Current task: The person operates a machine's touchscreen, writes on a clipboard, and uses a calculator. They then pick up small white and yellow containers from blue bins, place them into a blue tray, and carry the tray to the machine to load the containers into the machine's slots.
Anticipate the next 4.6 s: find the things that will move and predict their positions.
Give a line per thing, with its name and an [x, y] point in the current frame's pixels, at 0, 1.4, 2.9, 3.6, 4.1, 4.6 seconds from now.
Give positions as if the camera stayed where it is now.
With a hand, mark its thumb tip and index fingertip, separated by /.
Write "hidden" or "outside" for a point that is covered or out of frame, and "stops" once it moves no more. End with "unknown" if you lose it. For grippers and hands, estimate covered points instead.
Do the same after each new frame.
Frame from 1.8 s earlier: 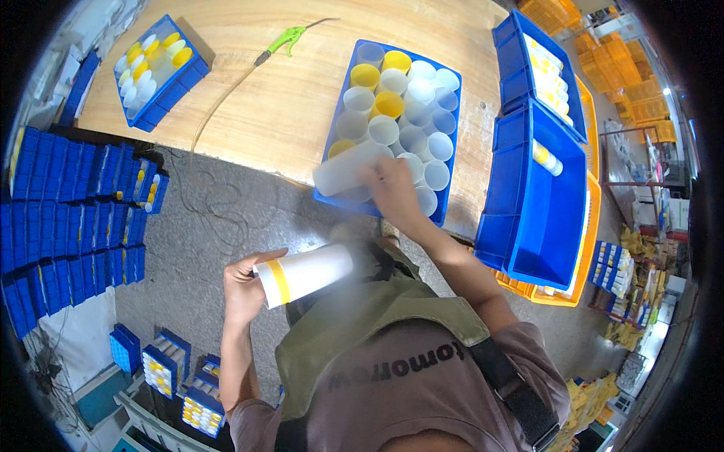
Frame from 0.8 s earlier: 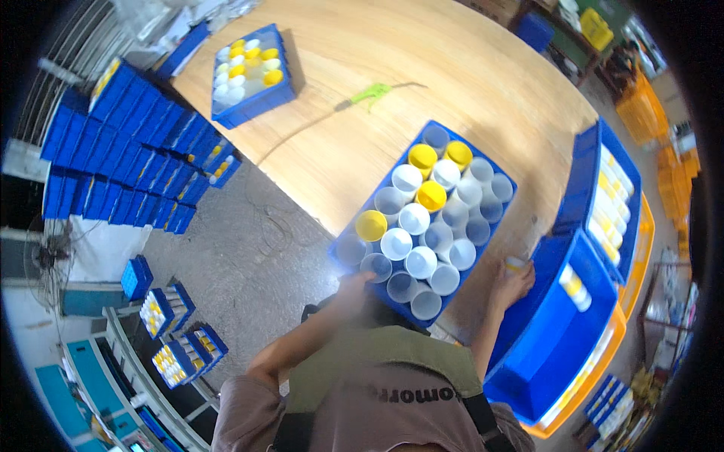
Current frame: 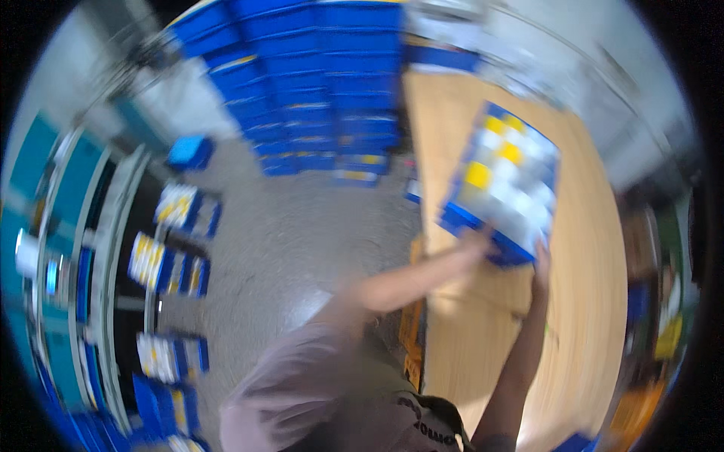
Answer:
blue tray of empty cups: [501, 183] [408, 118] hidden hidden hidden hidden
pair of filled yellow cups: hidden hidden [116, 416] [110, 412] outside outside
pair of filled white cups: hidden hidden [111, 401] [111, 395] [121, 429] [196, 448]
left hand: [492, 226]/[486, 229] [320, 428]/[322, 430] [119, 420]/[116, 423] [112, 413]/[113, 414] outside outside
right hand: [546, 242]/[544, 233] [307, 372]/[308, 368] [114, 406]/[113, 404] [117, 403]/[115, 396] [118, 426]/[117, 427] [199, 449]/[199, 447]

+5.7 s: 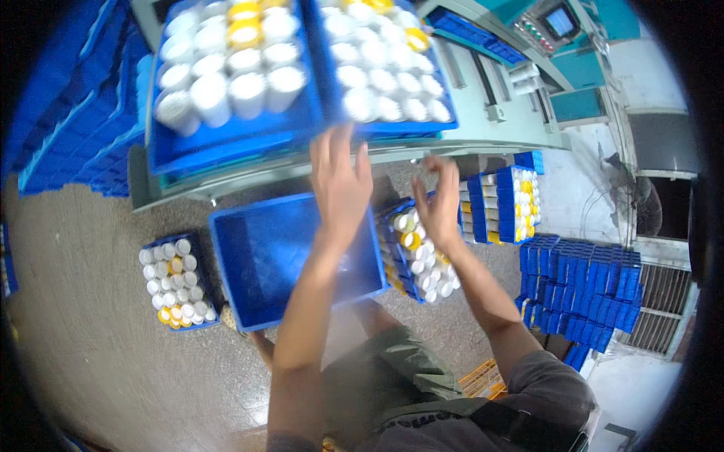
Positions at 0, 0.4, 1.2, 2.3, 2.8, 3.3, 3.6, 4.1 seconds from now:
pair of filled white cups: [372, 106] [359, 107] [265, 367] [179, 327] stops
pair of filled white cups: [427, 111] [424, 109] [392, 189] [202, 322] stops
bunch of twelve filled white and yellow cups: [373, 23] [373, 23] [373, 23] [373, 23] [373, 23] [373, 23] [373, 23] [348, 34]
left hand: [358, 148]/[345, 131] [357, 109]/[352, 112] [272, 366]/[266, 363] [183, 328]/[184, 327] [214, 348]/[213, 346] [208, 304]/[206, 299] [336, 70]/[333, 50] [333, 40]/[330, 17]
right hand: [410, 184]/[420, 163] [416, 136]/[419, 120] [444, 197]/[431, 186] [213, 327]/[211, 320] [217, 333]/[207, 322] [271, 300]/[261, 268] [407, 64]/[410, 35] [370, 46]/[361, 20]

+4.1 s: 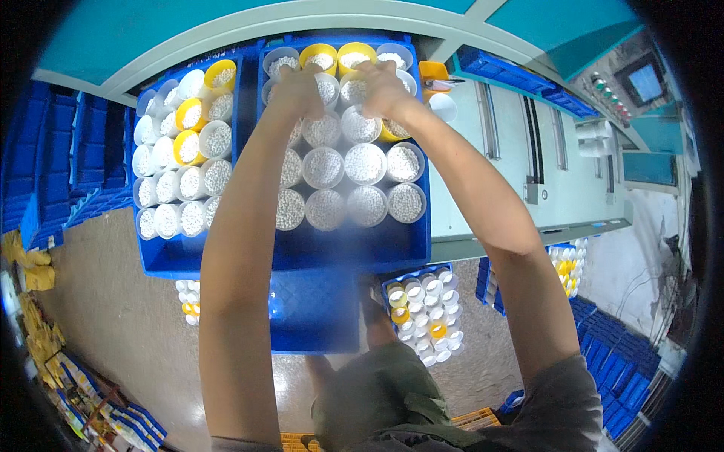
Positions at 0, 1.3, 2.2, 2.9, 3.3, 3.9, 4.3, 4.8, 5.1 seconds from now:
bunch of twelve filled white and yellow cups: [339, 93] [311, 305] [311, 284] stops
bunch of four filled white cups: [305, 188] [305, 188] [305, 188] [310, 178] [306, 220] [287, 338] [308, 320] [291, 326] [272, 331]
bunch of four filled white cups: [386, 184] [386, 184] [386, 184] [388, 168] [402, 195] [344, 337] [348, 320] [328, 325] [307, 329]
bunch of one yellow and three white cups: [204, 162] [204, 162] [204, 162] [204, 162] [204, 162] [204, 162] [204, 162] [204, 162] [219, 156]
left hand: [312, 110]/[315, 72] [298, 316]/[297, 295] [317, 303]/[310, 281] [319, 175]/[321, 171] [313, 226]/[319, 214] [293, 343]/[293, 337] [312, 324]/[312, 319] [283, 304]/[281, 299] [211, 156]/[219, 143]
right hand: [365, 110]/[359, 69] [329, 316]/[324, 295] [338, 313]/[339, 284] [389, 179]/[381, 160] [412, 206]/[403, 188] [352, 345]/[349, 336] [342, 326]/[343, 324] [339, 326]/[334, 315] [218, 93]/[201, 90]

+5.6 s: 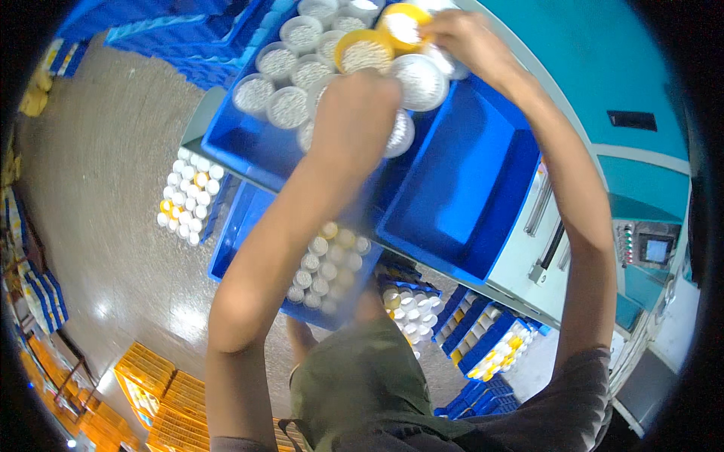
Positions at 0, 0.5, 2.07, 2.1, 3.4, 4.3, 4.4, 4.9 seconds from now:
bunch of one yellow and three white cups: [379, 90] [214, 336] [277, 258] stops
bunch of yellow and white cups: [421, 34] [370, 293] [279, 215] stops
pair of filled white cups: [345, 138] [345, 138] [343, 143] [339, 145] [247, 266] [257, 278] stops
pair of filled white cups: [271, 101] [271, 101] [271, 101] [271, 101] [271, 101] [252, 77] [214, 98] [176, 320]
bunch of three filled white cups: hidden hidden hidden hidden hidden [326, 17] [321, 21] [225, 289]
left hand: [380, 100]/[384, 99] [223, 357]/[225, 341] [275, 301]/[274, 299] [276, 303]/[275, 301] [241, 308]/[238, 303] [243, 83]/[244, 77] [206, 118]/[205, 110] [182, 336]/[177, 327]
right hand: [435, 38]/[420, 30] [415, 306]/[390, 301] [364, 138]/[362, 135] [365, 140]/[361, 135] [259, 284]/[262, 281] [327, 10]/outside [336, 4]/outside [270, 283]/[269, 273]

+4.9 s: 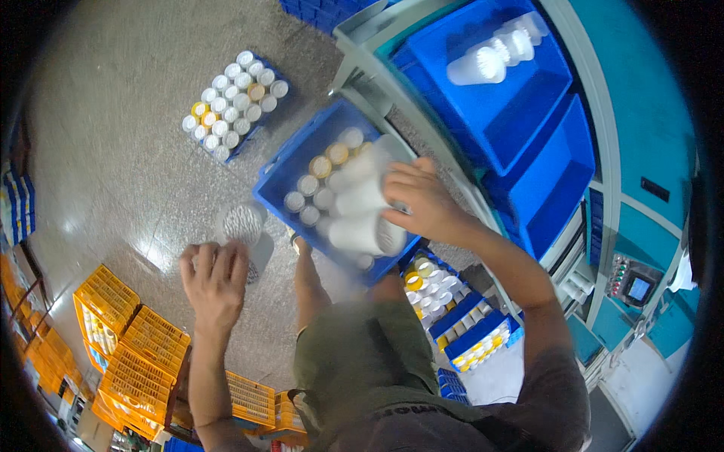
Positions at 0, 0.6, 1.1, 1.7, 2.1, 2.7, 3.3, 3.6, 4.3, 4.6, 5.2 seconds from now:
shallow blue tray: [489, 85] [489, 85] [489, 85] [489, 85] [489, 85] [489, 85] [489, 85] [489, 85] [489, 85] [518, 68] [485, 322]
shallow blue tray: [545, 181] [545, 181] [545, 181] [545, 181] [545, 181] [545, 181] [545, 181] [545, 181] [545, 181] [563, 184] [369, 429]
pair of filled white cups: [241, 235] [262, 213] [286, 180] [295, 175] [380, 171] hidden hidden hidden hidden hidden hidden
bunch of three filled white cups: [371, 201] [325, 140] [323, 138] [323, 138] hidden hidden hidden hidden hidden hidden hidden
pair of filled white cups: [478, 64] [478, 64] [478, 64] [478, 64] [483, 58] [508, 81] [290, 184] [295, 178] [289, 183] [289, 183] hidden
bunch of three filled white cups: [519, 37] [519, 37] [519, 37] [519, 37] [506, 34] [566, 121] [331, 143] [330, 136] [353, 142] hidden hidden
left hand: [239, 259]/[237, 245] [256, 237]/[259, 226] [278, 201]/[279, 195] [308, 190]/[307, 189] [482, 49]/[492, 49] [470, 126]/[496, 107] [283, 196]/[282, 193] [288, 191]/[287, 189] [380, 153]/[365, 139] [439, 71]/[421, 75] [382, 274]/[391, 235]
right hand: [386, 213]/[395, 200] [319, 150]/[327, 145] [309, 205]/[312, 198] [435, 205]/[435, 189] [506, 37]/[513, 31] [579, 137]/[590, 131] [339, 155]/[343, 153] [330, 144]/[330, 142] [445, 224]/[464, 205] [516, 229]/[518, 215] [334, 406]/[346, 405]

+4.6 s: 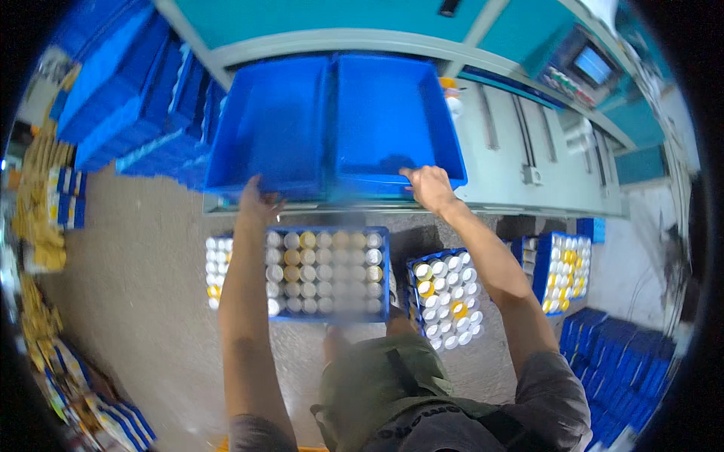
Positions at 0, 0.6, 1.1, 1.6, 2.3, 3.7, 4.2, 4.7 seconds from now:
shallow blue tray: [271, 127] [396, 291] [430, 440] [501, 451] outside hidden hidden hidden
shallow blue tray: [396, 122] [459, 433] outside outside outside hidden hidden hidden
left hand: [259, 177]/[262, 184] [280, 315]/[278, 292] [463, 416]/[493, 416] [505, 438]/[507, 435] outside [572, 444]/[571, 442] [538, 450]/[536, 444] [503, 445]/[491, 446]
right hand: [411, 190]/[402, 180] [408, 429]/[422, 423] outside outside outside outside outside outside

